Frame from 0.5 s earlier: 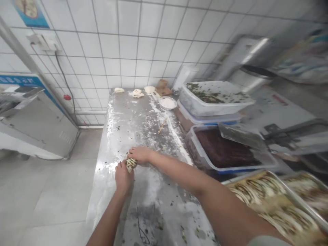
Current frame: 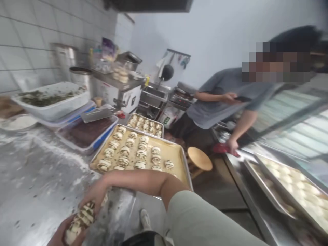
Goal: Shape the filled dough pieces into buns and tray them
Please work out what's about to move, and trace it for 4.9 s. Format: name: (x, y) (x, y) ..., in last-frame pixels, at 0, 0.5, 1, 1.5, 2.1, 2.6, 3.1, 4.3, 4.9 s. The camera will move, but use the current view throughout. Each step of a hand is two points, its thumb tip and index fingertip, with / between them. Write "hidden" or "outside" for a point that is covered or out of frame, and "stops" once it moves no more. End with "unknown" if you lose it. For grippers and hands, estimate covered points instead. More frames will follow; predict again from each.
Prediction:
pair of twisted scallion dough buns: (81, 221) (185, 159) (182, 152) (184, 150) (180, 149) stops

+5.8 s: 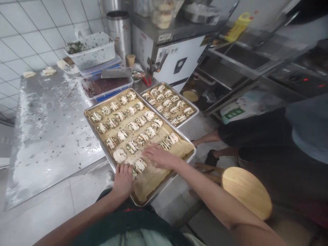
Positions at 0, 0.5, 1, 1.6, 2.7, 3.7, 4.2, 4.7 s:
handful of chopped scallion bits: hidden hidden hidden hidden (54, 110) (58, 123) (58, 125) (57, 130)
left hand: (135, 179)/(133, 166) (136, 181)/(133, 165) (113, 172)/(115, 160) (71, 145)/(71, 135) (48, 105)/(47, 98) (55, 122)/(50, 114) (55, 123)/(56, 115) (53, 124)/(53, 118)
right hand: (153, 163)/(142, 157) (159, 153)/(148, 149) (158, 141)/(149, 140) (84, 145)/(90, 133) (58, 102)/(57, 98) (62, 121)/(62, 114) (62, 122)/(61, 115) (55, 135)/(54, 126)

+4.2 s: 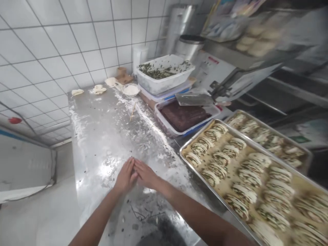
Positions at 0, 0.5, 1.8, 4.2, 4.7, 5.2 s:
handful of chopped scallion bits: (134, 172) (137, 183) (129, 189) outside outside outside
left hand: (134, 171)/(132, 158) (134, 175)/(129, 163) (125, 200)/(126, 187) outside (243, 244)/(250, 243) (245, 245)/(250, 244)
right hand: (139, 168)/(135, 157) (138, 192)/(134, 176) (139, 190)/(133, 186) outside outside outside

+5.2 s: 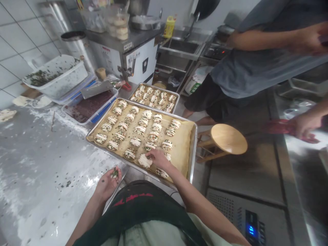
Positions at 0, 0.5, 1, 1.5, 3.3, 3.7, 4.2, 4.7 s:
handful of chopped scallion bits: (115, 175) (115, 175) (114, 175) (114, 177) (132, 176) (135, 173) (133, 175) (127, 177)
left hand: (115, 170)/(116, 168) (115, 170)/(116, 168) (115, 170)/(116, 168) (115, 173)/(115, 170) (133, 171)/(134, 169) (135, 170)/(137, 167) (134, 170)/(136, 167) (127, 171)/(130, 166)
right hand: (153, 157)/(146, 156) (153, 161)/(142, 156) (150, 156)/(145, 159) (151, 157)/(142, 156) (138, 171)/(135, 172) (144, 165)/(140, 165) (147, 163)/(142, 163) (147, 165)/(145, 165)

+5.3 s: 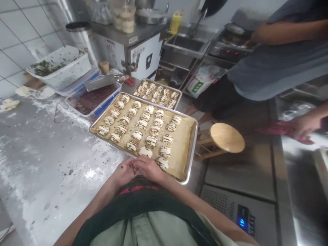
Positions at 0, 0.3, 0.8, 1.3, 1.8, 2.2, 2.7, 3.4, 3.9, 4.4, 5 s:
handful of chopped scallion bits: (133, 166) (135, 165) (135, 162) (136, 162) (147, 162) (157, 163) (170, 163) (160, 158) (149, 117) (155, 107) (154, 107)
left hand: (134, 157)/(135, 160) (135, 159)/(137, 158) (135, 157)/(137, 155) (135, 157)/(137, 155) (144, 153)/(146, 155) (149, 159)/(152, 163) (172, 163)/(171, 160) (162, 159)/(163, 155) (151, 117)/(151, 115) (152, 108)/(158, 103) (152, 105)/(154, 104)
right hand: (137, 166)/(133, 166) (149, 149)/(148, 148) (148, 148)/(145, 149) (146, 157)/(144, 148) (144, 165)/(140, 161) (149, 170)/(147, 170) (172, 160)/(171, 159) (175, 155)/(173, 155) (162, 108)/(161, 110) (159, 107)/(155, 107) (159, 107)/(155, 107)

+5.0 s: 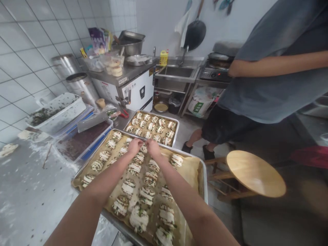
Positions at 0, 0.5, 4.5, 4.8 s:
left hand: (141, 144)/(144, 142) (141, 150)/(145, 143) outside outside
right hand: (149, 145)/(145, 145) (146, 148)/(144, 142) outside outside

